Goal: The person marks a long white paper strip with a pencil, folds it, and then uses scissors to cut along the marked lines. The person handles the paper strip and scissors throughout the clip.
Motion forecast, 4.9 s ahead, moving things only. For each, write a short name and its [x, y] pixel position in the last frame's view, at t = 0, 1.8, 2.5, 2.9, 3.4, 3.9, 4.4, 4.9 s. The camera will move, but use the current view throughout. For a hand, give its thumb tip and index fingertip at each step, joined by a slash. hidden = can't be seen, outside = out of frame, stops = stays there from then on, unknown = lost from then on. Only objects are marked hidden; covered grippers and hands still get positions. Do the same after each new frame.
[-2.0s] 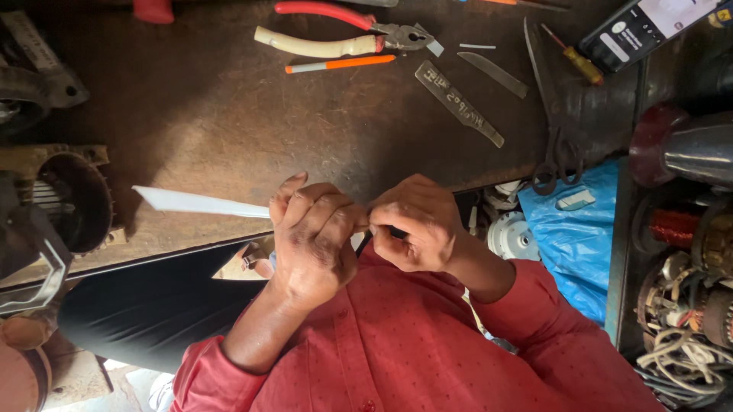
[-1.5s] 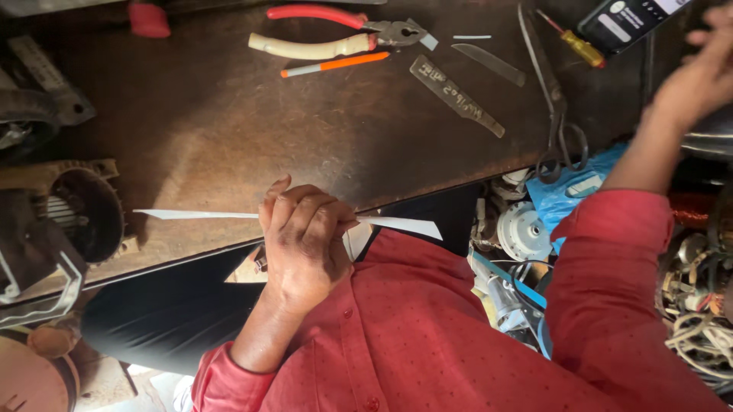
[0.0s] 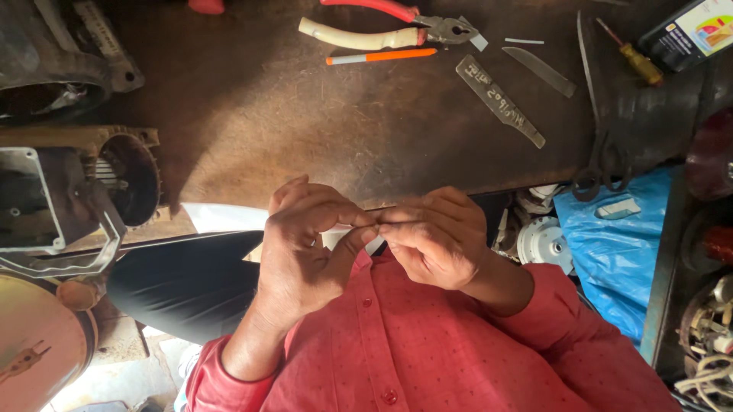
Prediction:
long white paper strip: [258, 219] hidden [324, 179] [307, 228] [307, 235] [308, 210] [305, 224] [316, 219]

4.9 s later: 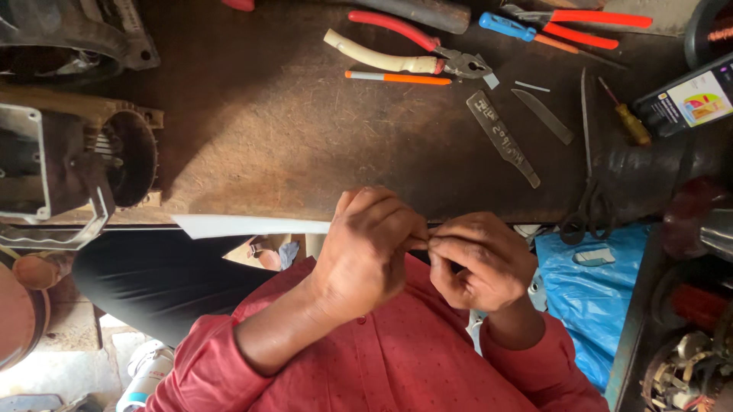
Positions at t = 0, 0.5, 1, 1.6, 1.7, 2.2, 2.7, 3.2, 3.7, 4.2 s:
long white paper strip: [312, 227] [302, 205] [309, 214] [316, 210] [319, 207] [318, 211] [335, 131] [307, 133] [299, 133] [298, 134]
left hand: [407, 241]/[421, 231] [409, 237]/[424, 222] [419, 237]/[430, 219] [441, 231]/[439, 206] [440, 229]/[437, 204] [425, 226]/[432, 205] [405, 209]/[397, 171] [372, 222]/[348, 154] [359, 222]/[338, 158] [359, 223]/[335, 161]
right hand: [433, 238]/[438, 238] [440, 229]/[446, 227] [441, 227]/[447, 223] [453, 216]/[456, 213] [452, 215]/[455, 211] [457, 213]/[451, 212] [448, 234]/[463, 220] [529, 119]/[550, 90] outside outside

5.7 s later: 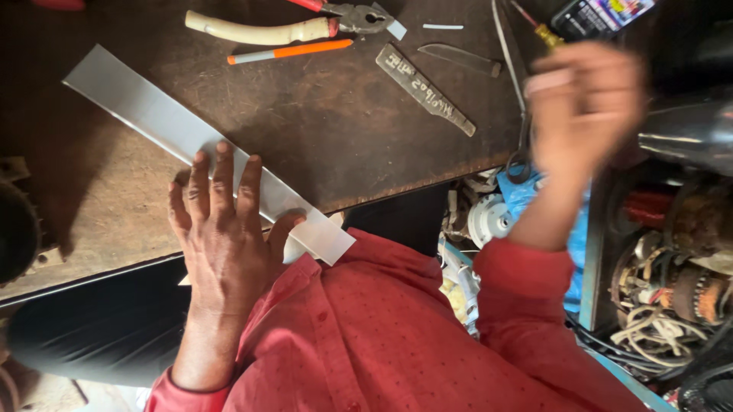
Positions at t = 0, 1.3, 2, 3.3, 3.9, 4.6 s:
long white paper strip: [200, 140] [212, 140] [203, 142] [230, 151] [241, 146] [270, 176]
thin pointed metal blade: [460, 58] hidden [438, 55] [249, 158] [228, 128] [268, 167]
left hand: [302, 213]/[254, 156] [313, 212]/[261, 148] [302, 212]/[248, 153] [320, 214]/[262, 157] [326, 212]/[275, 160] [354, 237]/[285, 170]
right hand: [556, 78]/[569, 65] [400, 43]/[402, 23] [436, 55]/[442, 37] [275, 145]/[268, 140] [244, 115]/[240, 113] [278, 148]/[271, 151]

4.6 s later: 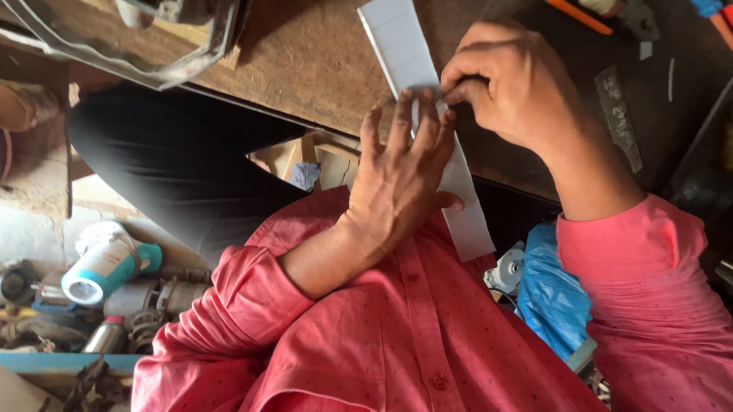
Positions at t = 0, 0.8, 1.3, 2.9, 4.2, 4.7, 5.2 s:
long white paper strip: [424, 109] [426, 104] [424, 103] [426, 90] [440, 56] stops
thin pointed metal blade: [444, 100] [422, 45] [413, 23] hidden [453, 35] [462, 58] [469, 95]
left hand: [457, 209]/[449, 112] [459, 205]/[451, 112] [458, 195]/[453, 118] [444, 149]/[419, 43] [448, 96]/outside [447, 96]/outside [451, 109]/outside
right hand: [455, 88]/[451, 87] [428, 33]/[433, 39] [418, 6]/[424, 5] outside [466, 41]/[474, 45] [471, 56]/[480, 58] [484, 85]/[483, 90]

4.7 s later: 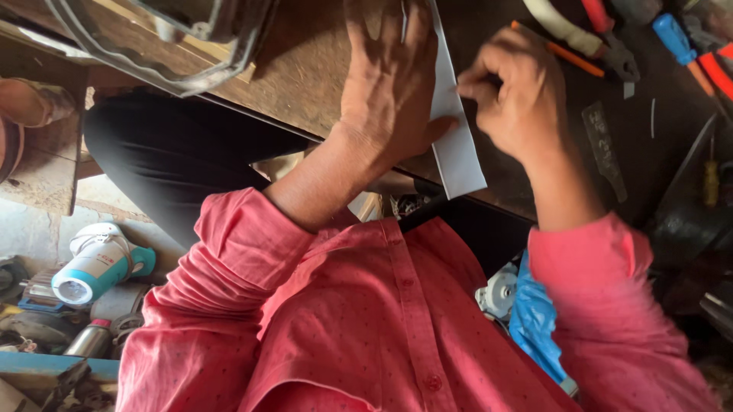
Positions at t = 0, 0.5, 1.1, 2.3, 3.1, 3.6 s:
long white paper strip: [442, 78] [443, 82] [440, 83] [442, 86] [437, 82] [410, 59]
thin pointed metal blade: [460, 86] [468, 120] [472, 148] [483, 181] [484, 181] [560, 101]
left hand: [446, 121]/[422, 13] [448, 132]/[420, 13] [443, 136]/[413, 14] [444, 134]/[413, 14] [438, 135]/[407, 12] [428, 204]/[452, 122]
right hand: [469, 85]/[477, 87] [480, 112]/[479, 116] [481, 149]/[484, 152] [495, 170]/[495, 175] [490, 172]/[491, 177] [553, 94]/[563, 101]

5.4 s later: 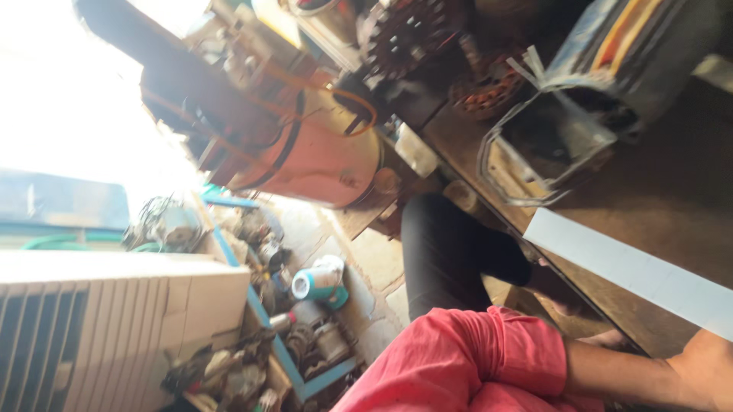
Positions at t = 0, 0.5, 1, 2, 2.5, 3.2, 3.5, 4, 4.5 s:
long white paper strip: [659, 278] [694, 263] outside [670, 251] [675, 255] [677, 261] [682, 261] [676, 256] [668, 264]

